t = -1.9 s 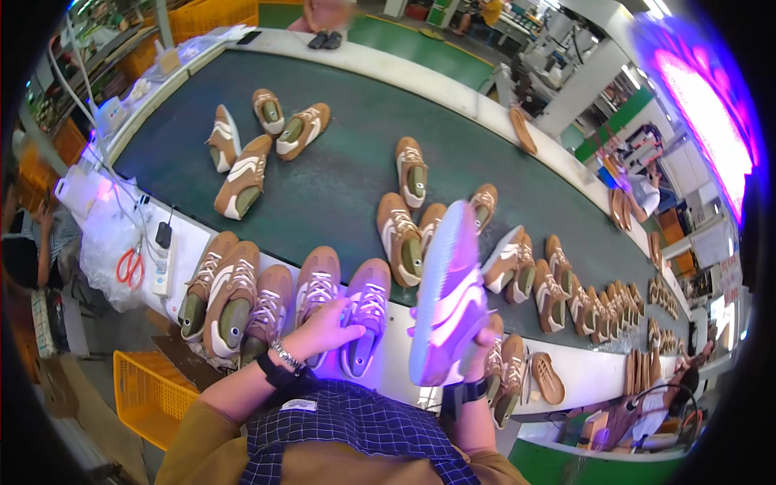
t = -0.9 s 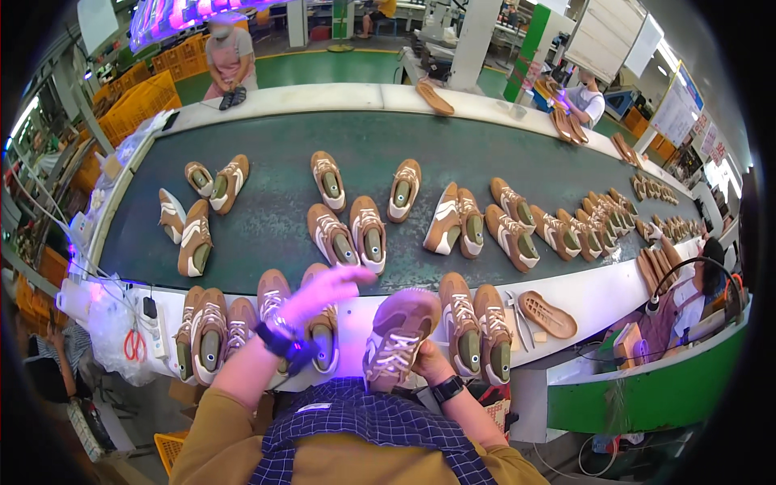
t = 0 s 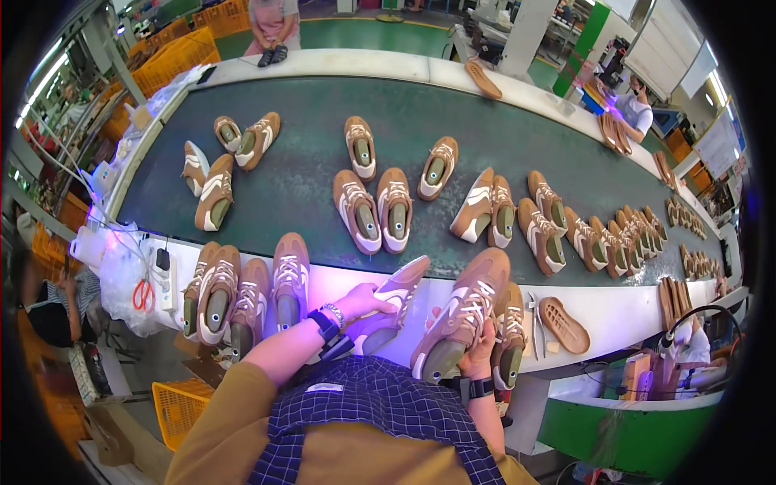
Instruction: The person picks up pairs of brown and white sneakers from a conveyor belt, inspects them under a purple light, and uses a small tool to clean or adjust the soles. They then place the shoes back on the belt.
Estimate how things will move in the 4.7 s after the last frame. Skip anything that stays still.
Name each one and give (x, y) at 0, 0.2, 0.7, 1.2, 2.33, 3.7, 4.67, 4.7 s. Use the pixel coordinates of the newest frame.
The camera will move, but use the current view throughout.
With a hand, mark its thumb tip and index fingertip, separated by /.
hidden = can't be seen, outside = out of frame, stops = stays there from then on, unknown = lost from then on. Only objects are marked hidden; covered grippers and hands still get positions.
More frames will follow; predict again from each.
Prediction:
brown and white sneaker: (463, 315) (461, 308) (444, 269) (443, 273) (452, 276) (368, 216) (286, 134) (286, 134)
brown and white sneaker: (390, 303) (380, 290) (335, 255) (327, 256) (331, 256) (264, 189) stops
left hand: (392, 306)/(388, 298) (375, 280)/(386, 277) (307, 251)/(322, 236) (308, 253)/(320, 239) (316, 255)/(324, 245) (276, 223)/(277, 219) (334, 321)/(297, 292) (332, 323)/(297, 294)
right hand: (494, 319)/(456, 303) (493, 310)/(451, 296) (474, 276)/(464, 259) (465, 280)/(453, 271) (462, 281)/(455, 274) (376, 196)/(350, 198) (380, 134)/(379, 135) (382, 133)/(380, 133)

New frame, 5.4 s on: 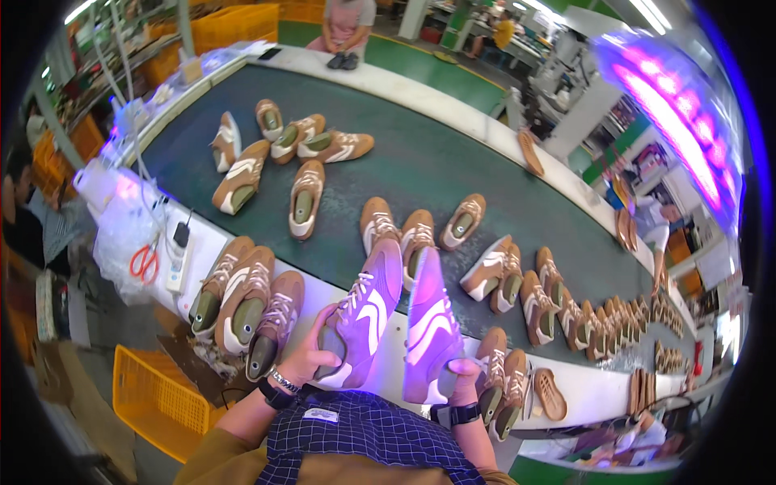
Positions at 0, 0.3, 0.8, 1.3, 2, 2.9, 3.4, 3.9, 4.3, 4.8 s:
brown and white sneaker: (364, 315) (392, 332) (428, 306) (391, 318) (402, 331) (410, 350) (409, 353) (395, 352) stops
brown and white sneaker: (430, 327) (451, 352) (495, 336) (463, 332) (457, 350) (572, 317) stops
thin pen-like tool: hidden hidden hidden hidden hidden (549, 303) (529, 258) (517, 252) (518, 255) (518, 259)
left hand: (338, 362)/(341, 308) (347, 378)/(368, 318) (382, 353)/(402, 286) (361, 312)/(386, 307) (383, 328)/(402, 313) (403, 328)/(422, 344) (396, 336)/(410, 352) (373, 329)/(393, 346) (367, 328)/(394, 341) (375, 332)/(391, 343)
right hand: (458, 364)/(437, 330) (474, 397)/(459, 347) (487, 398)/(497, 356) (467, 385)/(473, 352) (467, 360)/(442, 339) (539, 290)/(521, 282) (509, 264)/(493, 278) (493, 259)/(479, 272) stops

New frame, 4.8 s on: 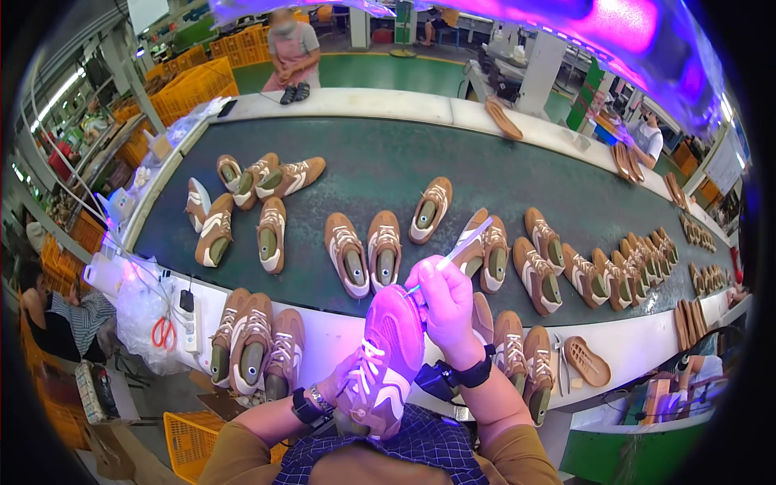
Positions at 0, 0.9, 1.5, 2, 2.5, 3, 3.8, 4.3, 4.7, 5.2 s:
thin pen-like tool: (450, 256) (454, 268) (456, 281) (457, 280) (457, 283) (460, 293) (463, 298) stops
left hand: (360, 347)/(378, 354) (362, 346)/(370, 347) (356, 343)/(382, 348) (365, 346)/(369, 346) (358, 347)/(369, 350) (362, 348)/(385, 355) (362, 351)/(395, 361) (366, 346)/(401, 358) (364, 347)/(399, 361) (367, 350)/(380, 350)
right hand: (426, 266)/(413, 283) (432, 276)/(417, 291) (434, 288)/(418, 301) (436, 286)/(420, 297) (437, 289)/(420, 301) (438, 298)/(423, 313) (442, 303)/(425, 316) stops

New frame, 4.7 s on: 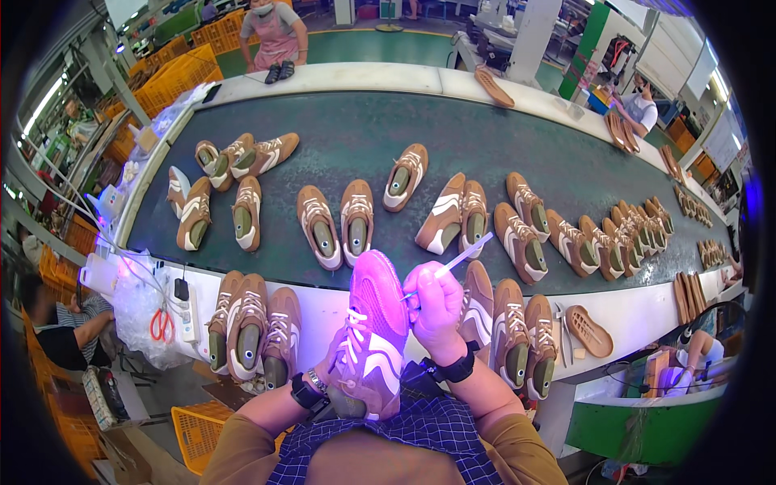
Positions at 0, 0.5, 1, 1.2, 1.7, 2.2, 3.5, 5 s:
thin pen-like tool: (447, 267) (450, 266) (453, 268) (455, 268) (456, 270) (460, 271) (460, 287) (467, 262)
left hand: (352, 322)/(389, 334) (356, 325)/(369, 324) (353, 328)/(377, 334) (358, 332)/(382, 339) (362, 331)/(380, 337) (356, 324)/(360, 320) (363, 324)/(398, 336) (368, 326)/(387, 331)
right hand: (425, 272)/(410, 285) (429, 273)/(413, 287) (432, 273)/(417, 288) (435, 274)/(420, 289) (438, 274)/(422, 289) (440, 276)/(425, 290) (440, 292)/(425, 306) (434, 266)/(420, 273)

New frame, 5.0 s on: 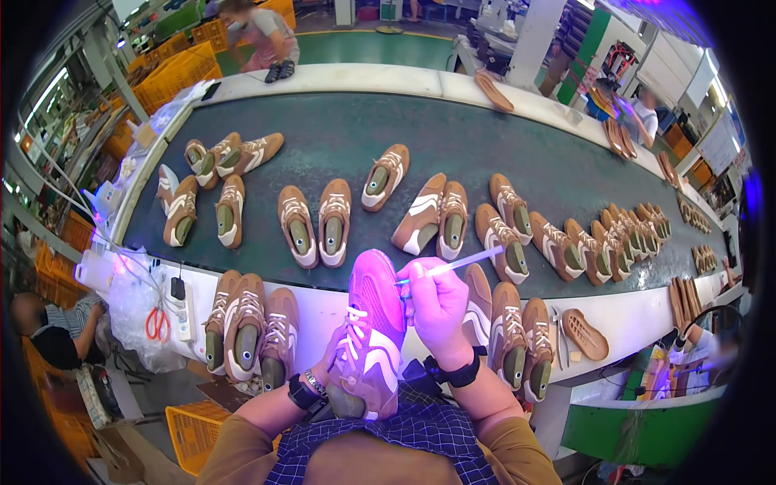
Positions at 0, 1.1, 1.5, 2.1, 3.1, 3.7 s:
brown and white sneaker: (370, 335) (350, 335) (346, 326) (354, 294) (359, 297) (372, 320)
brown and white sneaker: (477, 309) (442, 335) (450, 331) (481, 303) (484, 307) (486, 331)
left hand: (355, 326)/(374, 331) (320, 332)/(358, 325) (326, 331)/(345, 312) (336, 294)/(345, 280) (346, 299)/(354, 285) (350, 317)/(362, 303)
right hand: (417, 268)/(404, 275) (451, 347)/(466, 325) (459, 332)/(448, 324) (500, 304)/(484, 291) (498, 309)/(482, 297) (511, 324)/(492, 314)

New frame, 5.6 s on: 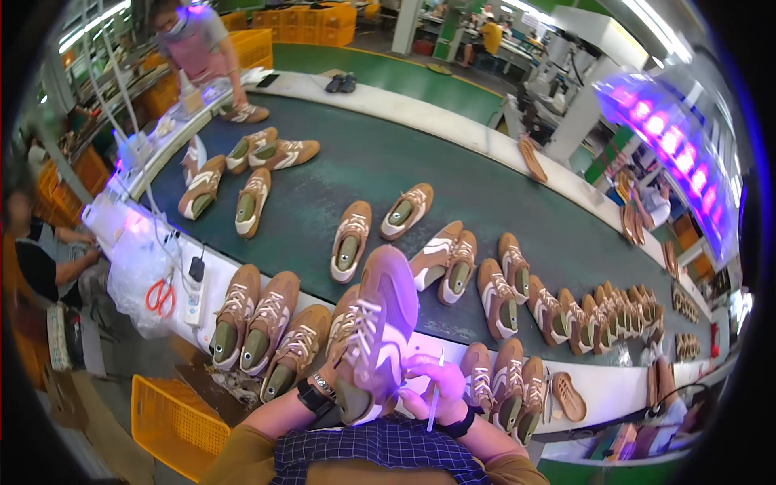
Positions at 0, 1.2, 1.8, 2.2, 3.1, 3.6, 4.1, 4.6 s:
brown and white sneaker: (378, 336) (417, 362) (412, 371) (418, 376) (423, 375) stops
thin pen-like tool: (435, 390) (478, 369) (537, 329) (525, 290) (523, 289) (524, 294) (528, 300) (522, 314)
left hand: (370, 342)/(392, 340) (385, 357)/(406, 351) (362, 412)/(399, 366) (365, 419)/(404, 373) (377, 418)/(412, 370) (380, 417)/(414, 372) (376, 416)/(412, 373) (372, 412)/(406, 374)
right hand: (399, 392)/(411, 368) (442, 355)/(454, 327) (517, 318)/(507, 304) (499, 300)/(486, 304) (497, 299)/(488, 305) (498, 304)/(490, 307) (502, 309)/(492, 314) (498, 320)/(488, 323)

